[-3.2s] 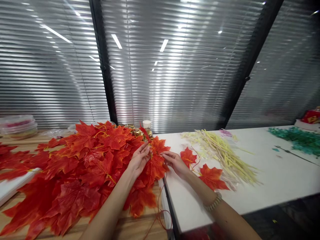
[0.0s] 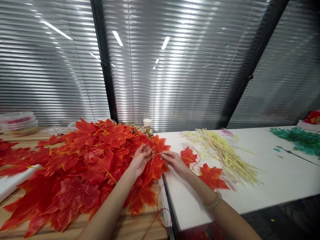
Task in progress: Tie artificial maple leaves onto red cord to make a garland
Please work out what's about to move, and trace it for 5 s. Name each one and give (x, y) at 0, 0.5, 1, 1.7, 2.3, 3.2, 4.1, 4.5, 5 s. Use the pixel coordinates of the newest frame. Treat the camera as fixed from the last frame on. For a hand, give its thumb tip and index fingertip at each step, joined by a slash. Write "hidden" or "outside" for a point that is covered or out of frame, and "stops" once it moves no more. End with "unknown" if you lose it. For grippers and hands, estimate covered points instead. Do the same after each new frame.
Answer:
red-orange artificial maple leaf: (142, 141) (143, 141) (144, 141) (147, 140) (148, 140) (148, 138) (146, 139) (147, 139) (148, 137)
thin red cord: (158, 207) (157, 208) (157, 208) (157, 209) (153, 209) (152, 209) stops

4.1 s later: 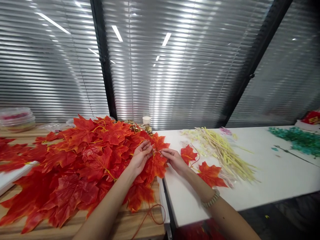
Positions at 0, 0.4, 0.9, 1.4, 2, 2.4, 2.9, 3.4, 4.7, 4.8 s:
thin red cord: (150, 205) (150, 206) (149, 206) (149, 206) (147, 207) (148, 208) (147, 208) (146, 208) (144, 211) (144, 210)

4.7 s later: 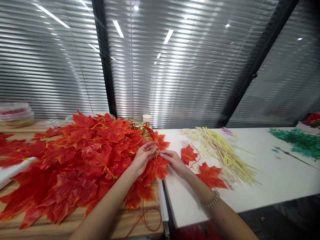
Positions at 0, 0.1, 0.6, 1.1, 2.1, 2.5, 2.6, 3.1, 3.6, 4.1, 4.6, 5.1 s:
red-orange artificial maple leaf: (150, 133) (150, 133) (150, 133) (147, 139) (146, 146) (151, 144) (151, 144) (148, 141) (147, 142) (149, 141) (153, 140) (154, 139)
left hand: (156, 148)/(155, 142) (156, 148)/(155, 143) (156, 148)/(154, 142) (153, 148)/(147, 146) (154, 150)/(149, 143) (153, 149)/(149, 144) (153, 149)/(148, 144) (153, 147)/(146, 146) (153, 148)/(147, 147) (154, 148)/(147, 147) (158, 149)/(151, 147) (158, 149)/(153, 146)

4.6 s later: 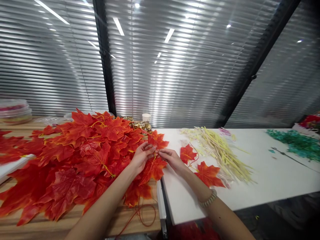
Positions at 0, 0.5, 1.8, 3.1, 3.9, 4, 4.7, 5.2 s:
red-orange artificial maple leaf: (152, 139) (153, 138) (152, 135) (154, 135) (163, 138) (161, 138) (155, 138) (150, 136)
red-orange artificial maple leaf: (154, 168) (154, 170) (155, 172) (155, 173) (155, 175) (155, 175) (153, 171) (153, 168)
thin red cord: (139, 205) (139, 205) (139, 209) (139, 209) (140, 213) (141, 213) (140, 212) (140, 208)
left hand: (156, 148)/(149, 146) (157, 148)/(151, 145) (158, 149)/(155, 145) (159, 150)/(156, 145) (162, 153)/(160, 148) (162, 152)/(159, 148) (159, 150)/(156, 146) (156, 147)/(152, 143)
right hand: (159, 154)/(157, 152) (159, 155)/(156, 153) (158, 155)/(155, 154) (158, 156)/(154, 155) (157, 158)/(157, 161) (157, 159)/(157, 161) (158, 156)/(155, 157) (160, 153)/(159, 154)

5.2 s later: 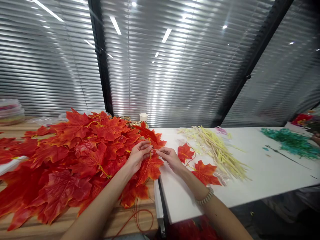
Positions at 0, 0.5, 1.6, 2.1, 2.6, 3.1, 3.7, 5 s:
red-orange artificial maple leaf: (147, 135) (156, 138) (157, 141) (161, 144) (162, 143) (161, 142) stops
red-orange artificial maple leaf: (150, 168) (151, 170) (152, 172) stops
left hand: (153, 147)/(149, 143) (157, 151)/(153, 147) (159, 153)/(156, 148) stops

